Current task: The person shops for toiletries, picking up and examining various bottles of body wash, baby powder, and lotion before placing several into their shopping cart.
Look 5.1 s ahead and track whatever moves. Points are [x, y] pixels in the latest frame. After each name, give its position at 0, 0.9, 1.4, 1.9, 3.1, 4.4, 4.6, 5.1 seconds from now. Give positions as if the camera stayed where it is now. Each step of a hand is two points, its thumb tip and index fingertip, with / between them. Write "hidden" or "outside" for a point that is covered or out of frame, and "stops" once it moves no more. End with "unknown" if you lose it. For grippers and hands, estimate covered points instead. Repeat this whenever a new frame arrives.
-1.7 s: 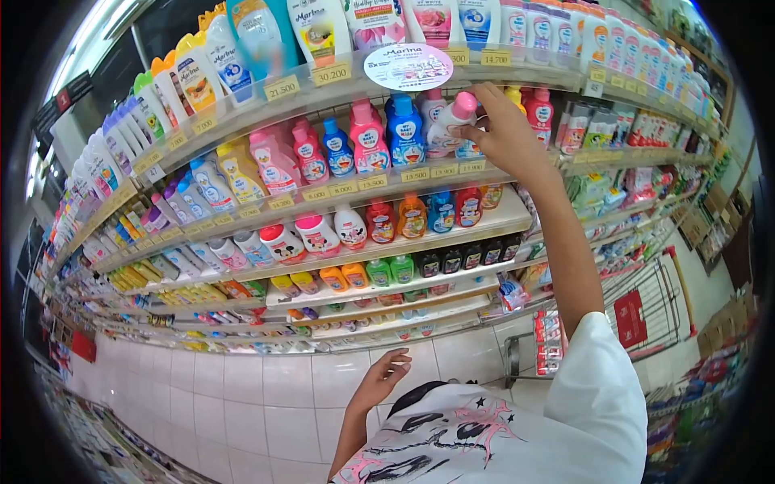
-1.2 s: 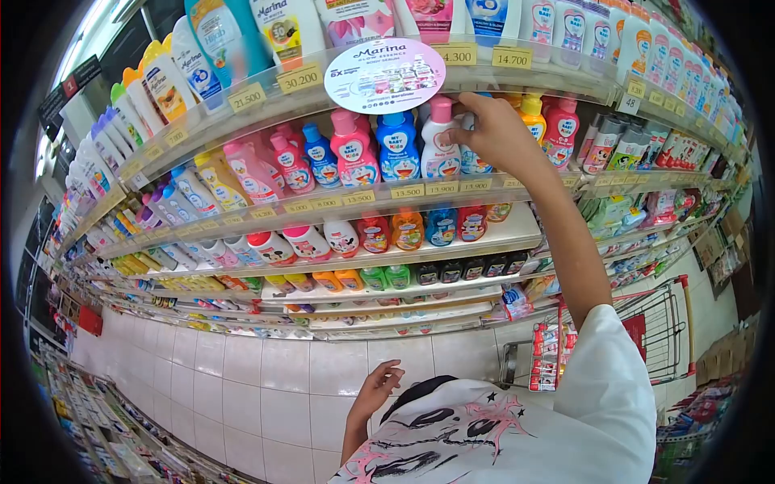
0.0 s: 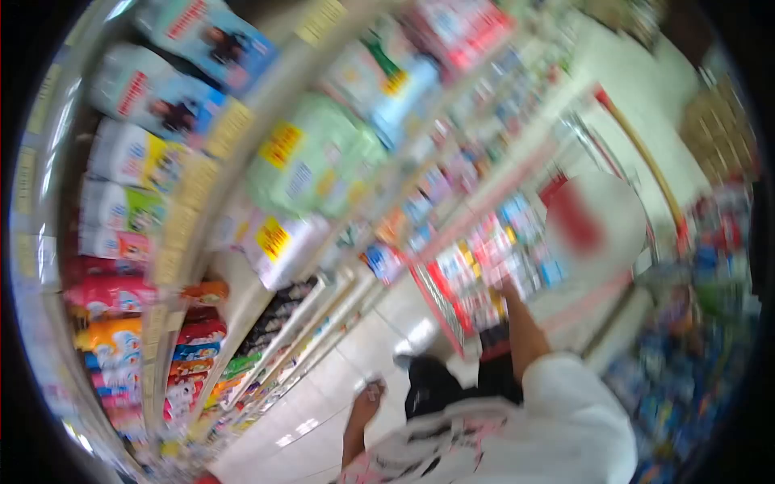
red-trimmed wire shopping cart: [533, 242] [533, 242] [533, 242] [545, 231] [580, 145] [578, 121] stops
gold-capped Mickey Mouse bottle: hidden [520, 198] outside [458, 209] [579, 229] [561, 103] [577, 143] [542, 205]
left hand: [377, 388]/[378, 386] [426, 334]/[419, 318] outside [469, 221]/[434, 194] [584, 224]/[567, 220] [550, 134]/[542, 116] [543, 189]/[541, 181] [551, 229]/[547, 227]
right hand: [485, 285]/[492, 280] [528, 226]/[519, 175] unknown

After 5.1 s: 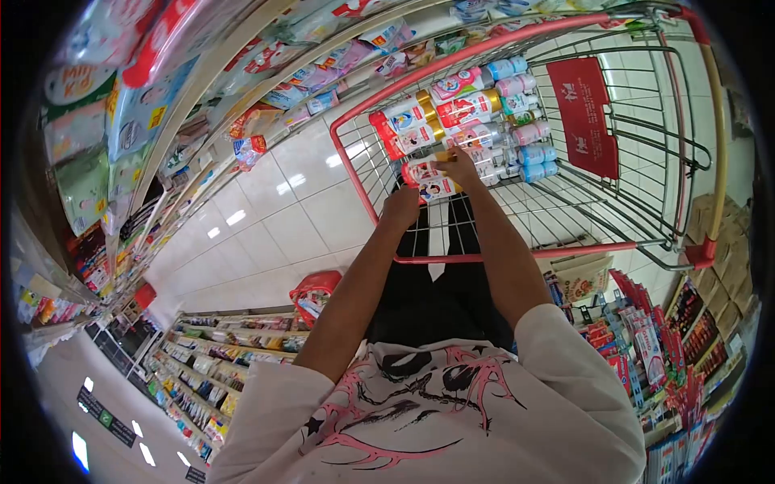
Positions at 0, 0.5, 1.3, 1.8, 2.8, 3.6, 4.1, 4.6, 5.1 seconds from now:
gold-capped Mickey Mouse bottle: [427, 168] [429, 195] hidden hidden hidden [429, 164] [404, 192] hidden hidden
gold-capped Snow White bottle: [438, 189] [438, 189] [48, 298] hidden hidden hidden hidden hidden hidden
left hand: [411, 208]/[411, 199] [407, 206]/[417, 185] [142, 447]/[49, 327] unknown
right hand: [434, 162]/[445, 155] [438, 201]/[452, 173] unknown

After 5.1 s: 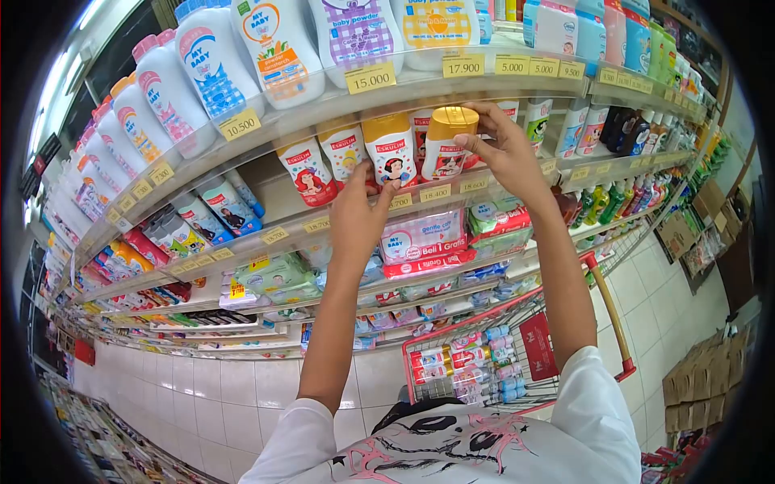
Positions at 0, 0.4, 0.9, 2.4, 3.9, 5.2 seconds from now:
gold-capped Minnie Mouse bottle: [431, 373] [431, 373] hidden [470, 337] [492, 137] hidden
left hand: [395, 183]/[371, 165] [389, 183]/[373, 167] [389, 225]/[370, 205] [410, 392]/[408, 386] [421, 384]/[421, 371] [396, 450]/[393, 445]
right hand: [457, 137]/[461, 109] [442, 118]/[447, 109] [498, 182]/[498, 180] [479, 341]/[476, 337] [503, 144]/[500, 113] [435, 365]/[437, 366]

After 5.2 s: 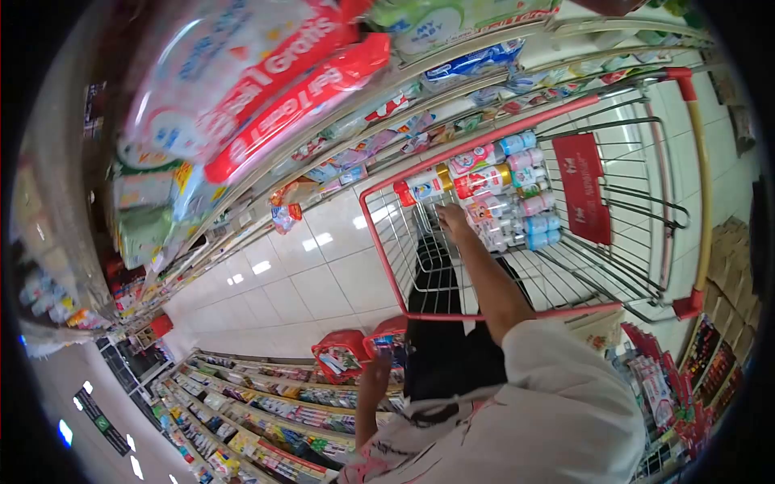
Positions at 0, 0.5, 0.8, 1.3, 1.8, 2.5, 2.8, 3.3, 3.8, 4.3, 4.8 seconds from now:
gold-capped Donald Duck bottle: [423, 188] [432, 214] [410, 277] [390, 420] outside hidden hidden hidden hidden hidden hidden
gold-capped Cinderella bottle: hidden [418, 178] [418, 178] hidden hidden hidden hidden hidden [419, 173] [427, 216] hidden
left hand: [387, 366]/[385, 356] [384, 350]/[378, 338] [430, 310]/[408, 255] [440, 433]/[410, 328] [435, 477]/[201, 430] [443, 439]/[347, 413] [423, 415]/[342, 378] [414, 383]/[366, 342] [392, 364]/[379, 346] [392, 348]/[377, 324] [373, 440]/[350, 405]
right hand: [434, 207]/[438, 205] [434, 211]/[442, 219] [447, 274]/[454, 265] [427, 456]/[462, 328] outside unknown

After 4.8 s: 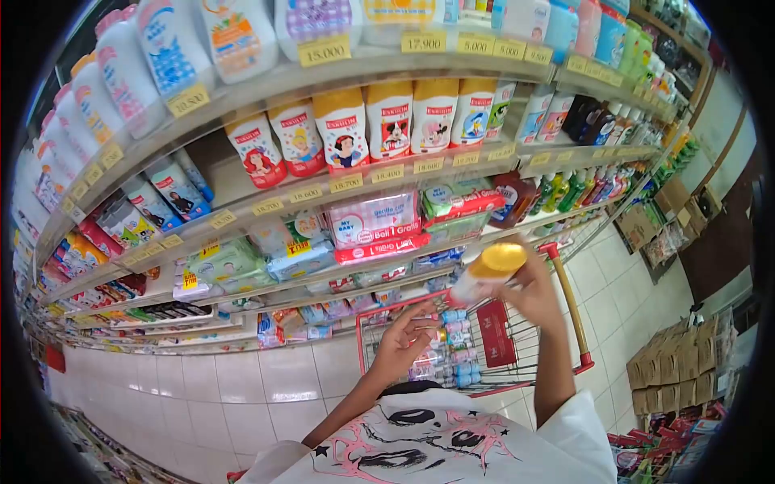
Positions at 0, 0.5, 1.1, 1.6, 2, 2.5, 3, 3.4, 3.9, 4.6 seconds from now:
gold-capped Cinderella bottle: [484, 276] [376, 135] [277, 148] [289, 145] stops
gold-capped Ariel bottle: [427, 337] [427, 337] [427, 337] [427, 337] [427, 337] [427, 337] [423, 342] [396, 329] [214, 201] [225, 174]
left hand: [430, 335]/[429, 307] [356, 343]/[354, 323] [273, 178]/[264, 152] [288, 169]/[281, 162] [287, 166]/[276, 153] [273, 197]/[258, 185] [340, 405]/[333, 397] [350, 348]/[346, 329] [220, 232]/[226, 206] [224, 195]/[231, 176]
right hand: [485, 289]/[491, 247] [369, 143]/[392, 66] [258, 160]/[271, 114] [366, 209]/[380, 186] [443, 305]/[446, 300] [445, 345]/[445, 345] [416, 339]/[418, 339] [393, 333]/[399, 323] [265, 300]/[269, 273] [338, 355]/[338, 345]

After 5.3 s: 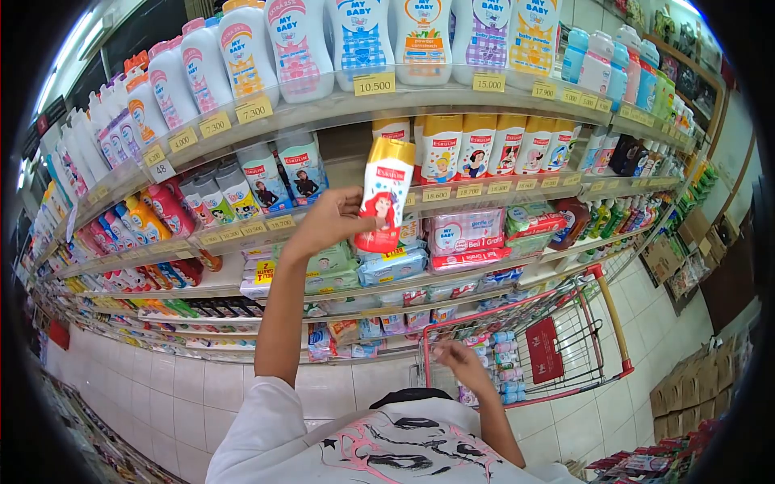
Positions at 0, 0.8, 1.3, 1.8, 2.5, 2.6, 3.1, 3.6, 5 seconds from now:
red-trimmed wire shopping cart: [518, 351] [518, 351] [518, 351] [518, 351] [523, 344] [526, 340] [554, 328] [577, 319] hidden
gold-capped Ariel bottle: [384, 196] [388, 154] [391, 153] [400, 155] [400, 155] [400, 155] [400, 155] [400, 155] hidden
bright pink baby wash bottle: [475, 343] [475, 343] [475, 343] [475, 343] [475, 343] [475, 343] [494, 350] [501, 345] [104, 296]
left hand: [383, 222]/[383, 202] [383, 186]/[378, 162] [393, 184]/[388, 163] [391, 187]/[380, 167] [447, 375]/[433, 367] [451, 378]/[440, 369] [480, 386]/[470, 376] [497, 341]/[497, 336] [150, 371]/[148, 362]
right hand: [438, 354]/[436, 345] [427, 311]/[422, 299] [433, 327]/[429, 316] [459, 348]/[456, 343] [532, 384]/[535, 389] [527, 379]/[530, 381] [486, 343]/[488, 354] [520, 354]/[514, 334] [99, 301]/[92, 287]

